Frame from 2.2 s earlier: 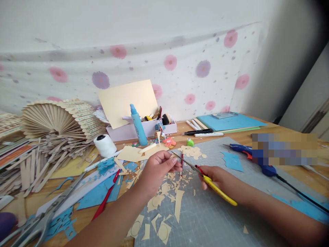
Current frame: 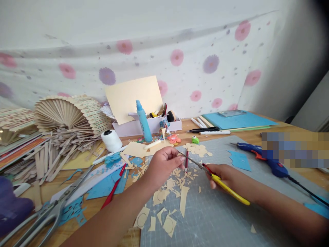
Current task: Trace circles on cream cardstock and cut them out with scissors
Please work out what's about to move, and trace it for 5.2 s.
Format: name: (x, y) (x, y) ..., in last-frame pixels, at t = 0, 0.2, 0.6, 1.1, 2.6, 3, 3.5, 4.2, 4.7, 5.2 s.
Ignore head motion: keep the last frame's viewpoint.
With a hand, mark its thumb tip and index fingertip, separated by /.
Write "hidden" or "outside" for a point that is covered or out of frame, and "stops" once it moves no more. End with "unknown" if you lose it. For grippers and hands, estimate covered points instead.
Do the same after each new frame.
yellow and red handled scissors: (214, 176) (213, 175) (214, 175) (213, 175) (228, 146) (215, 158) (209, 162) (209, 165) (206, 168) (204, 172)
small cream cardstock circle: (180, 156) (179, 153) (179, 155) (179, 156) (209, 165) stops
left hand: (185, 157)/(181, 159) (184, 155)/(180, 157) (186, 157)/(178, 157) (185, 158)/(178, 158) (184, 144)/(180, 144) (158, 186)/(160, 177) (157, 175)/(158, 179) (159, 176)/(158, 179) (160, 175)/(161, 175) (159, 175)/(160, 174)
right hand: (209, 183)/(212, 186) (209, 182)/(213, 184) (211, 185)/(213, 184) (212, 182)/(211, 187) (220, 144)/(221, 153) (207, 160)/(213, 162) (204, 167)/(211, 167) (203, 171)/(212, 169) (200, 173)/(208, 170) (197, 177)/(206, 173)

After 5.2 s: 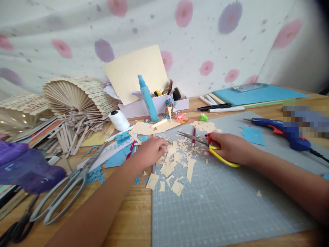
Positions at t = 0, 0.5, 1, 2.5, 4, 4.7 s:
yellow and red handled scissors: (211, 147) (211, 147) (210, 147) (206, 154) (212, 157) (211, 160)
cream cardstock piece with traced circle: hidden hidden (169, 150) (167, 138) (172, 144) (171, 146)
left hand: (166, 149)/(167, 149) (168, 149)/(168, 148) (172, 152)/(169, 148) (168, 138)/(166, 133) (172, 145)/(168, 145) (170, 144)/(168, 147)
right hand: (204, 151)/(213, 147) (204, 151)/(212, 147) (204, 151)/(212, 147) (201, 160)/(209, 154) (208, 163)/(208, 163) (214, 168)/(211, 169)

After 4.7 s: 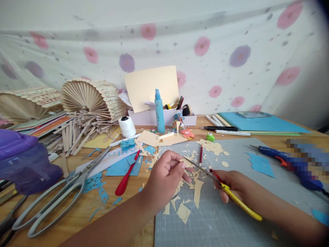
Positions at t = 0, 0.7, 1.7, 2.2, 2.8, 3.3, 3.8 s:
right hand: (225, 195)/(222, 195) (224, 199)/(220, 197) (226, 202)/(223, 200) (225, 198)/(224, 205) (218, 197)/(218, 197) (224, 197)/(221, 203) (227, 202)/(227, 199)

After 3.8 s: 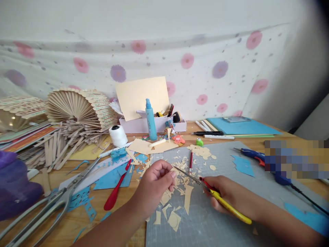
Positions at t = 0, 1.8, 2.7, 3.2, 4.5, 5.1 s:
cream cardstock piece with traced circle: (174, 172) (177, 183) (173, 167) (170, 161) (171, 162) (177, 170)
left hand: (176, 172)/(173, 176) (178, 182)/(172, 182) (172, 167)/(169, 167) (172, 163)/(167, 166) (170, 163)/(168, 170) (178, 173)/(173, 180)
right hand: (215, 204)/(214, 201) (218, 203)/(218, 209) unknown

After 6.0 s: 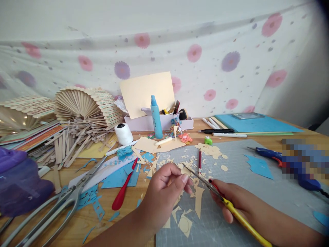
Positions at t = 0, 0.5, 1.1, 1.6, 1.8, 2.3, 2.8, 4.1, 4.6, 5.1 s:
yellow and red handled scissors: (225, 200) (223, 199) (233, 205) (233, 206) (232, 206) (231, 205) (244, 182) (240, 163) (230, 173) (223, 176)
cream cardstock piece with traced circle: (186, 172) (186, 173) (184, 180) (185, 180) (187, 181) (188, 181) (191, 170) hidden hidden hidden
left hand: (187, 175)/(181, 183) (186, 177)/(181, 185) (183, 183)/(179, 188) (185, 184)/(179, 188) (186, 184)/(181, 190) (187, 185)/(181, 191) (189, 169)/(187, 179) (184, 228)/(188, 224) outside (183, 174)/(182, 169)
right hand: (221, 208)/(216, 215) (221, 208)/(222, 218) (226, 220)/(222, 218) (228, 221)/(229, 231) (229, 221)/(231, 233) (234, 219)/(234, 225) (234, 191)/(234, 193) (232, 165)/(238, 170) (221, 175)/(230, 175) (216, 177)/(224, 175)

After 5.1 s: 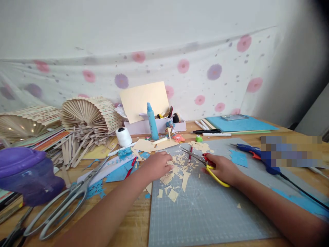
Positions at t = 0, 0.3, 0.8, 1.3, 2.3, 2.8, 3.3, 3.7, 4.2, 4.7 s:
yellow and red handled scissors: (208, 166) (205, 166) (204, 162) (206, 163) (206, 164) (207, 165) (210, 166) (217, 166) stops
cream cardstock piece with traced circle: hidden (169, 160) (177, 145) (180, 144) (186, 145) (181, 144) (185, 148) (187, 152) (186, 153) (182, 152)
left hand: (174, 165)/(174, 162) (172, 162)/(169, 159) (178, 147)/(176, 151) (182, 145)/(178, 149) (187, 143)/(182, 150) (184, 146)/(180, 152) (187, 150)/(180, 156) (190, 154)/(184, 159) (189, 154)/(183, 160) (185, 152)/(184, 156)

